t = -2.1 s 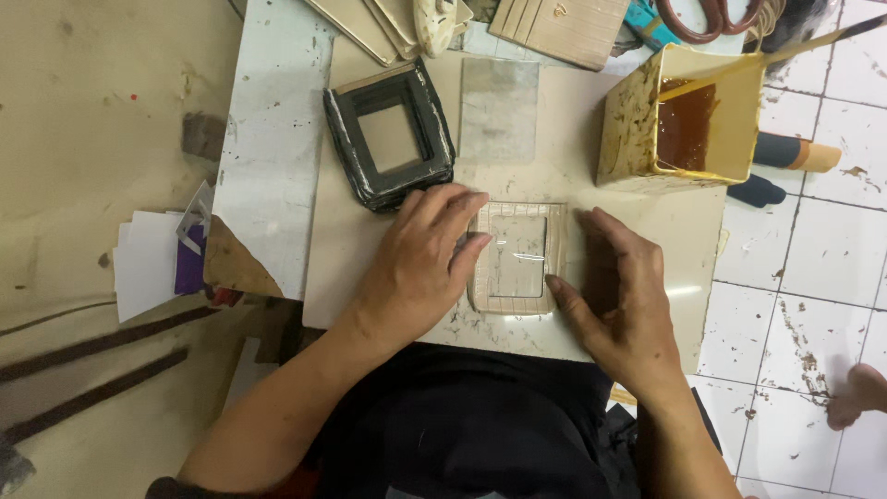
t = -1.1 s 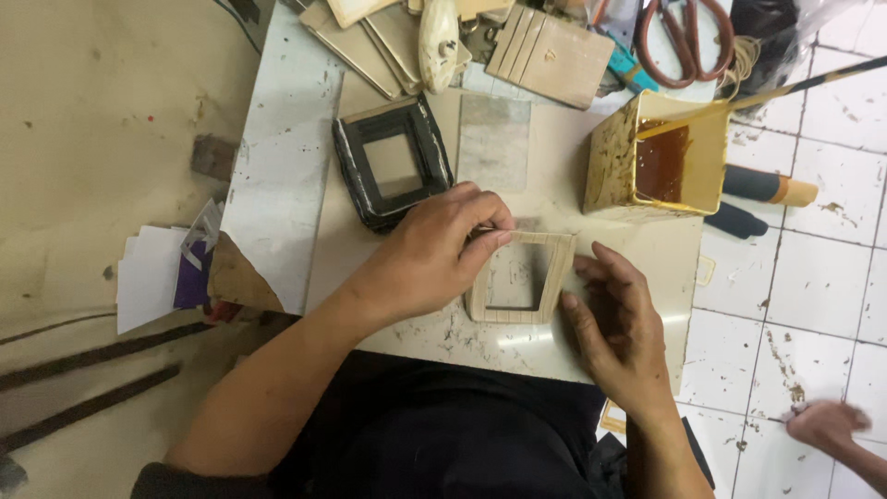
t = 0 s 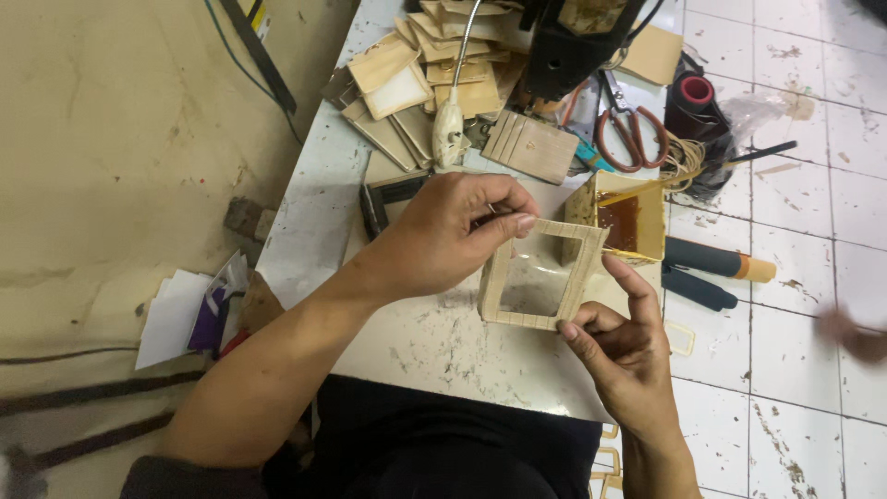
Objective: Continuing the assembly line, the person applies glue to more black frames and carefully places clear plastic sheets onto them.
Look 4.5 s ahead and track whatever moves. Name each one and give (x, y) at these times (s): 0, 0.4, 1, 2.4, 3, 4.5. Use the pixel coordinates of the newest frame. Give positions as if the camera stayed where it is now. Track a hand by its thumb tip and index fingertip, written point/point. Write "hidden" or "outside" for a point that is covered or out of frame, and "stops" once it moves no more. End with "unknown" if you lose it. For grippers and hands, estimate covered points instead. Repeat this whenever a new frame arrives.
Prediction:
beige and black frame with clear plastic window: (542, 274) (550, 251) (576, 222) (537, 317) (516, 329) (513, 338)
left hand: (533, 225)/(530, 236) (544, 193)/(557, 195) (566, 145)/(583, 144) (498, 325)/(516, 324) (484, 342)/(484, 319) (488, 288)/(491, 303)
right hand: (566, 328)/(605, 259) (573, 315)/(618, 240) (601, 291)/(658, 207) (587, 308)/(609, 252) (550, 325)/(564, 269) (536, 313)/(525, 258)

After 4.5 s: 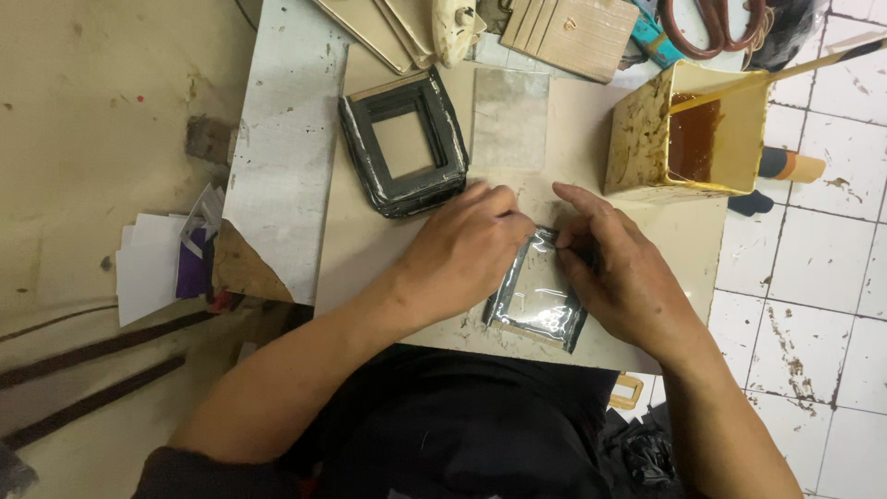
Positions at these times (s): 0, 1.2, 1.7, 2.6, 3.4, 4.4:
left hand: (511, 232)/(514, 249) (546, 225)/(552, 234) (561, 231)/(562, 227) (512, 318)/(513, 297) (503, 327)/(515, 310) (512, 325)/(517, 291)
right hand: (570, 259)/(558, 191) (572, 266)/(579, 199) (562, 267)/(583, 207) (585, 283)/(613, 218) (575, 260)/(594, 202) (570, 260)/(592, 207)

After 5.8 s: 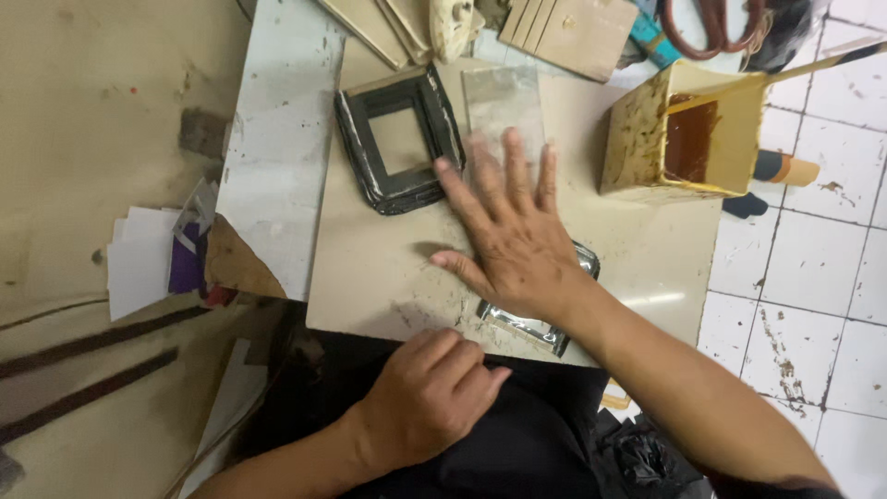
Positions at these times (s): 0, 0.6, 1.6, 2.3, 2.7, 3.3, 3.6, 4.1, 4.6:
left hand: (511, 367)/(469, 392) (526, 363)/(517, 352) (532, 249)/(537, 257) (500, 286)/(516, 267) (513, 272)/(520, 257) (515, 334)/(518, 258) (525, 369)/(524, 339) (521, 354)/(518, 308) (529, 293)/(537, 252)
right hand: (431, 261)/(441, 163) (516, 273)/(524, 131) (663, 276)/(691, 240) (577, 290)/(623, 226) (573, 290)/(603, 236) (563, 349)/(594, 244) (558, 350)/(601, 241) (560, 333)/(612, 240) (546, 251)/(585, 185)

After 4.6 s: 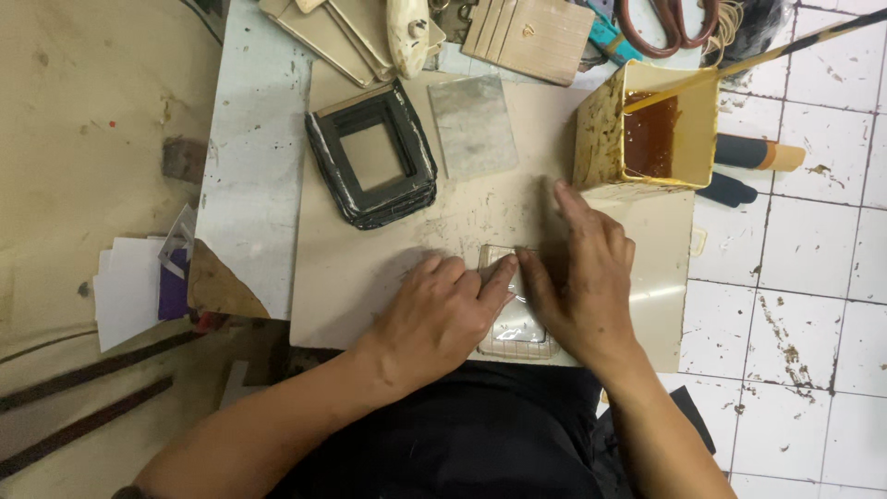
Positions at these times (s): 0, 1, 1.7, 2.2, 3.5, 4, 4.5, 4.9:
beige and black frame with clear plastic window: (517, 302) (517, 302) (539, 298) (529, 337) (617, 384) (617, 401) (716, 379) (830, 387)
left hand: (510, 299)/(516, 258) (490, 338)/(496, 253) (377, 257)/(388, 261) (447, 283)/(451, 279) (588, 376)/(576, 344) (585, 387)/(567, 374) (562, 357)/(570, 316) (508, 311)/(509, 294)
right hand: (524, 256)/(557, 190) (543, 346)/(557, 253) (413, 311)/(425, 218) (473, 226)/(488, 133) (615, 387)/(648, 318) (605, 410)/(628, 325) (740, 405)/(837, 330) (832, 406)/outside

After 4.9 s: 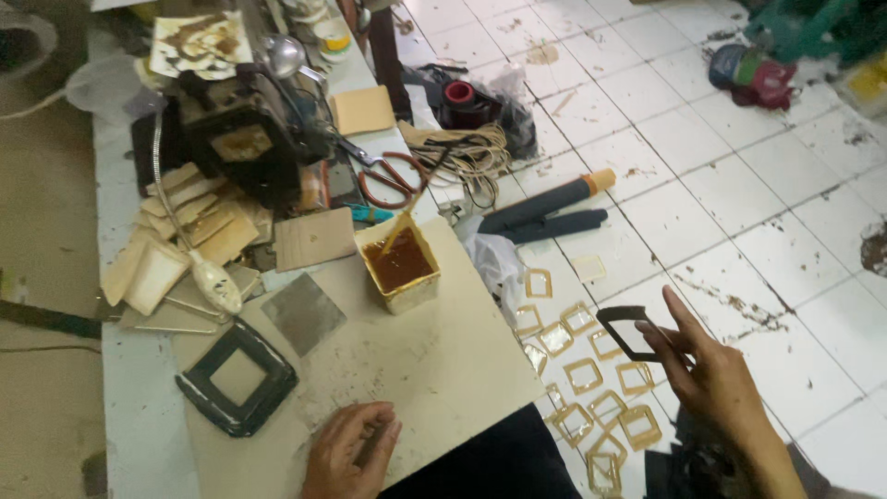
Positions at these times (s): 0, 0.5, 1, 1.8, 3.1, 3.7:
beige and black frame with clear plastic window: (633, 334) (635, 399) (596, 433) (595, 435) (600, 410) (608, 345)
left hand: (393, 425)/(391, 412) (404, 421)/(400, 407) (403, 415)/(400, 401) (404, 414)/(398, 403) (392, 421)/(386, 406) (354, 435)/(345, 414)
right hand: (649, 345)/(663, 290) (641, 407)/(650, 378) (597, 439)/(604, 411) (598, 443)/(604, 415) (603, 414)/(610, 388) (614, 346)/(618, 321)

